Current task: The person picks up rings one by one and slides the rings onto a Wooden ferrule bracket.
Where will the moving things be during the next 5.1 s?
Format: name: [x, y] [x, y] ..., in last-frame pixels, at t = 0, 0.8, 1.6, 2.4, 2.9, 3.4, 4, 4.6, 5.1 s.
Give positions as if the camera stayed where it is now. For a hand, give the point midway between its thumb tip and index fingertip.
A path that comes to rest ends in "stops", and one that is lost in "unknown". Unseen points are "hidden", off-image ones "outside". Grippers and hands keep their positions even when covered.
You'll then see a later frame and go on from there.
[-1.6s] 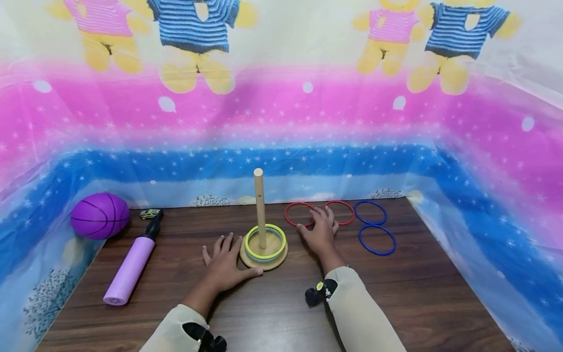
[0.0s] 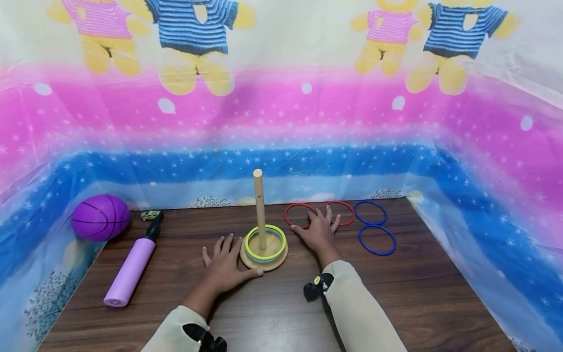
red plastic ring: [301, 215] [299, 215] [296, 202] [295, 179] [284, 177] [270, 185] [267, 213] [265, 228] [266, 236]
right hand: [294, 217] [295, 213] [293, 205] [293, 185] [286, 183] [272, 189] [269, 215] [268, 229] [267, 235]

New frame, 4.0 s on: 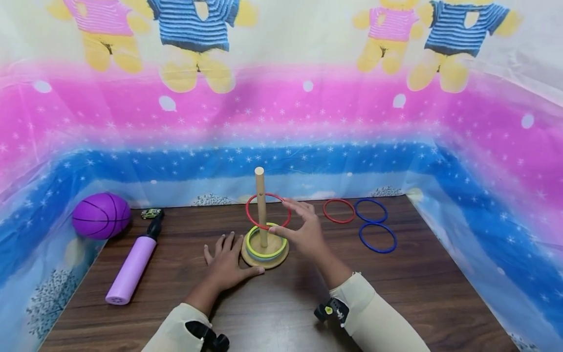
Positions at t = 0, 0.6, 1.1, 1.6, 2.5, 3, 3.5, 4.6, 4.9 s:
red plastic ring: [268, 211] [267, 226] [267, 234] [267, 238] stops
right hand: [271, 213] [269, 227] [269, 233] [269, 237] [272, 235] [291, 221] [310, 214] [329, 209] [329, 211]

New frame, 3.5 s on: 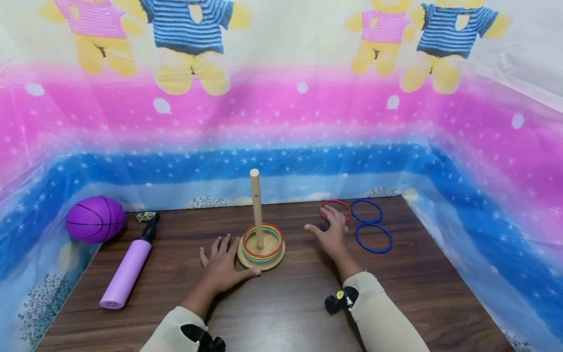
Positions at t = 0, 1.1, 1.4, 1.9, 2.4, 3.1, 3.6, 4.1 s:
red plastic ring: [335, 211] [334, 212] [334, 212] [335, 212] [333, 212] [323, 209] [314, 206] [309, 197]
right hand: [306, 215] [325, 210] [325, 212] [327, 212] [328, 212] [320, 209] [313, 208] [307, 201]

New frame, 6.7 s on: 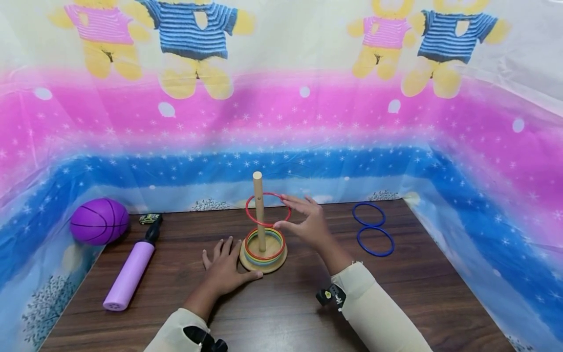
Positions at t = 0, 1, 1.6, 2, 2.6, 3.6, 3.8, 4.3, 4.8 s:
red plastic ring: [268, 210] [266, 237] stops
right hand: [272, 210] [270, 234] [269, 238] [269, 238] [270, 238] [277, 238] [286, 238] [319, 231] [347, 231]

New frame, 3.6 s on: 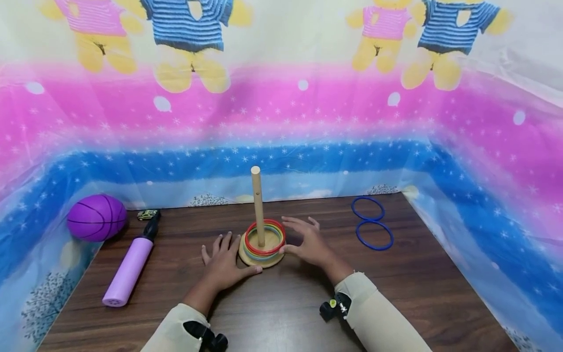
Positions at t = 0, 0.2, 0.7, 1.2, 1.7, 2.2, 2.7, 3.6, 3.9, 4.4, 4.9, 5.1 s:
blue plastic ring: [374, 235] [374, 235] [374, 235] [374, 235] [374, 235] [374, 235] [373, 236] [365, 221] [360, 211] [341, 192] [320, 182] [309, 179]
right hand: [276, 234] [285, 233] [318, 226] [346, 225] [360, 229] [364, 232] [364, 232] [357, 223] [351, 214] [332, 197] [313, 188] [303, 187]

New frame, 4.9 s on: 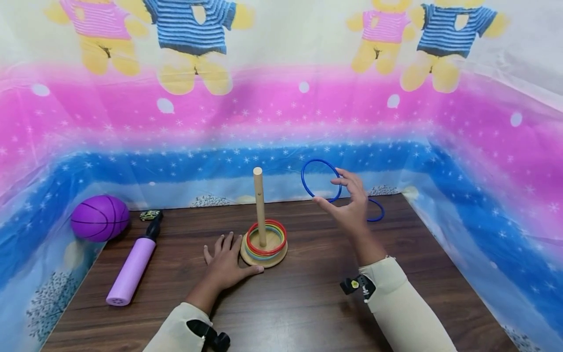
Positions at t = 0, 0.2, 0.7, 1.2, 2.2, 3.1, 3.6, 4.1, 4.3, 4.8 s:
blue plastic ring: [321, 182] [311, 179] [283, 179] [263, 187] [266, 222] [267, 234] stops
right hand: [314, 188] [305, 187] [280, 187] [261, 194] [265, 220] [265, 232] [264, 234] [271, 230] [279, 226] [304, 216]

